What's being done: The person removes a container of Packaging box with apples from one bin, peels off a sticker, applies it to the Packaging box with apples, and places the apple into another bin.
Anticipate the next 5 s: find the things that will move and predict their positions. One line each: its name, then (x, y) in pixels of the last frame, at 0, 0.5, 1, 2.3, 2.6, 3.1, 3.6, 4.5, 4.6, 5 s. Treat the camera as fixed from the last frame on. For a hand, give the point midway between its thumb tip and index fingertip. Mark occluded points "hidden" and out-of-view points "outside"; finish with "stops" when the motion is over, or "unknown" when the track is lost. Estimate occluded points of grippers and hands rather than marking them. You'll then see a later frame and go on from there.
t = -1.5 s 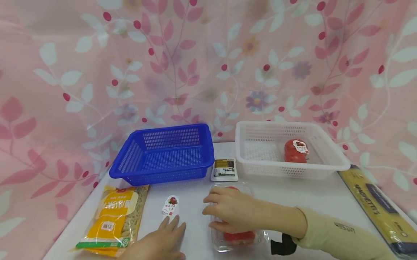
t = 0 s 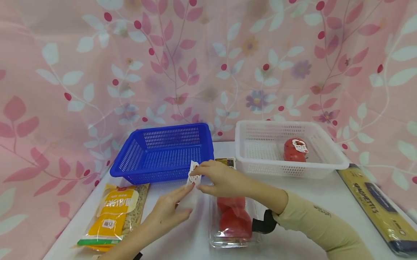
white and red fruit sticker: (194, 174) (206, 178) (215, 183) (226, 176) (228, 174) (235, 179) (238, 195) (232, 201) stops
white sticker backing paper strip: (190, 187) (203, 189) (212, 191) (218, 192) (212, 196) (187, 201) (184, 220) (189, 207) stops
left hand: (191, 198) (205, 199) (211, 191) (211, 203) (201, 207) (185, 198) (180, 218) (228, 211) (230, 216) (229, 221)
right hand: (193, 184) (204, 185) (212, 190) (232, 183) (237, 176) (240, 184) (240, 203) (237, 214) (236, 214) (230, 219)

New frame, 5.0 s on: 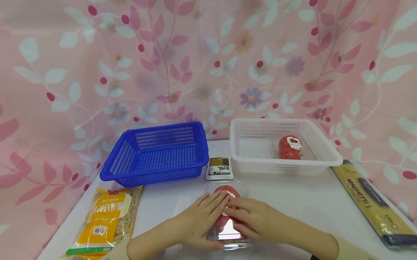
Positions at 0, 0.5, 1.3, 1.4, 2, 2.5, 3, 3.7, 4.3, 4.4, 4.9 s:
clear plastic box of red apples: (229, 215) (229, 215) (229, 215) (232, 220) (231, 218) (237, 212) (250, 164) (257, 135) (258, 143) stops
white and red fruit sticker: (228, 203) (229, 203) (230, 208) (230, 209) (231, 207) (235, 197) (246, 146) (255, 121) (256, 131) (256, 132) (256, 134)
left hand: (225, 223) (224, 230) (222, 212) (225, 213) (234, 227) (238, 217) (249, 163) (254, 129) (255, 135) (256, 137) (257, 142)
right hand: (227, 221) (230, 228) (238, 220) (236, 222) (230, 229) (238, 217) (251, 165) (258, 130) (260, 137) (260, 138) (260, 141)

